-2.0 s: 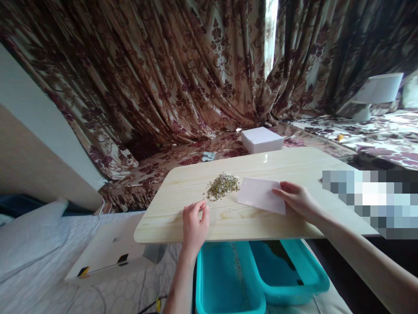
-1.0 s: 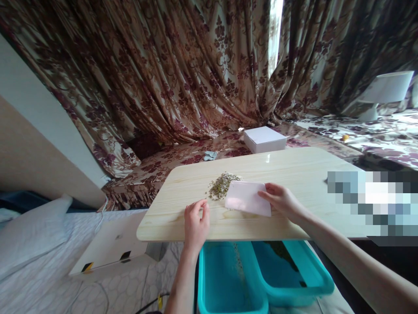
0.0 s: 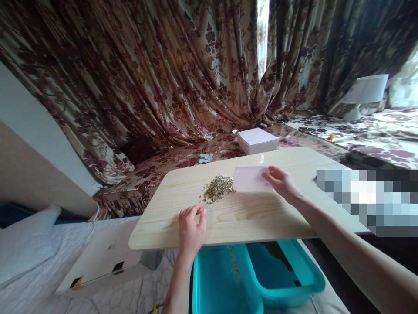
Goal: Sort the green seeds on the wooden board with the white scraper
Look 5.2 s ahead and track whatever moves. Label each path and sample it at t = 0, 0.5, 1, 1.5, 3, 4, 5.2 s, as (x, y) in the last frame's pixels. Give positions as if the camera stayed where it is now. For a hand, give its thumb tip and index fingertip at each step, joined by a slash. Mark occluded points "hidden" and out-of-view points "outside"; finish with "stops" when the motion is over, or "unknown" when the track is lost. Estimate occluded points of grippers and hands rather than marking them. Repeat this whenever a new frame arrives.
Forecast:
white plastic scraper: (253, 179) (253, 180) (252, 182) (255, 182) (245, 188) (257, 175) (257, 180)
right hand: (261, 172)/(262, 171) (262, 174)/(262, 173) (261, 174)/(260, 173) (265, 174)/(264, 172) (251, 178)/(250, 178) (268, 168)/(267, 166) (268, 174)/(265, 170)

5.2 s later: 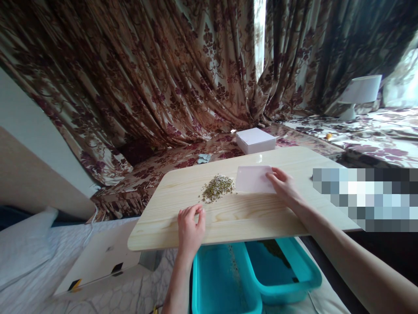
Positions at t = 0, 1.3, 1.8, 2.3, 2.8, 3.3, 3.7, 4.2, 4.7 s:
white plastic scraper: (255, 180) (249, 181) (249, 182) (248, 184) (246, 181) (245, 182) (245, 183) (247, 186) (249, 188)
right hand: (266, 173)/(263, 169) (258, 174)/(257, 171) (259, 175)/(257, 171) (257, 175)/(256, 173) (255, 174)/(254, 172) (254, 176)/(253, 173) (255, 176)/(253, 174) (256, 178)/(253, 176) (259, 177)/(255, 175)

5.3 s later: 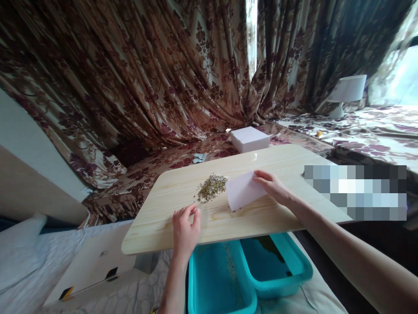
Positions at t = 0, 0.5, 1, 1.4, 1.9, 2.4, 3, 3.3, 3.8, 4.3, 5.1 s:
white plastic scraper: (246, 190) (254, 201) (251, 191) (234, 187) (236, 207) (258, 197) (252, 181) (247, 184) (245, 189) (242, 191) (241, 190)
right hand: (253, 179)/(250, 178) (260, 185)/(257, 186) (261, 178)/(258, 180) (239, 176)/(239, 178) (238, 190)/(239, 192) (264, 181)/(261, 180) (260, 180)/(261, 178) (255, 182)/(255, 180) (254, 187)/(255, 183) (251, 188)/(253, 186) (250, 187)/(251, 184)

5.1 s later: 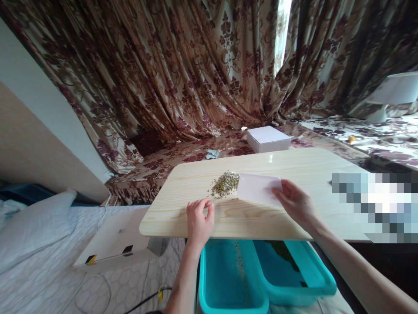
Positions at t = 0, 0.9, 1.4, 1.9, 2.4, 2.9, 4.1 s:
white plastic scraper: (260, 190) (247, 187) (259, 191) (236, 190) (219, 194) (234, 210) (293, 199)
left hand: (211, 204)/(213, 202) (211, 204)/(212, 201) (212, 204)/(213, 202) (201, 200)/(205, 197) (184, 200)/(196, 194) (188, 199)/(198, 196) (201, 199)/(204, 198)
right hand: (272, 188)/(272, 185) (258, 185)/(257, 185) (269, 189)/(272, 188) (246, 183)/(247, 183) (226, 184)/(227, 183) (241, 194)/(238, 193) (310, 197)/(310, 193)

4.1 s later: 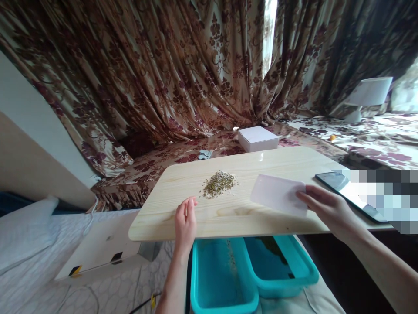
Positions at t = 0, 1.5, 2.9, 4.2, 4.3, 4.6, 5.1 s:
white plastic scraper: (280, 195) (245, 211) (231, 215) (254, 175) (252, 176) stops
right hand: (294, 193)/(295, 189) (254, 204)/(258, 206) (240, 207)/(243, 210) (265, 171)/(264, 171) (263, 172)/(262, 172) stops

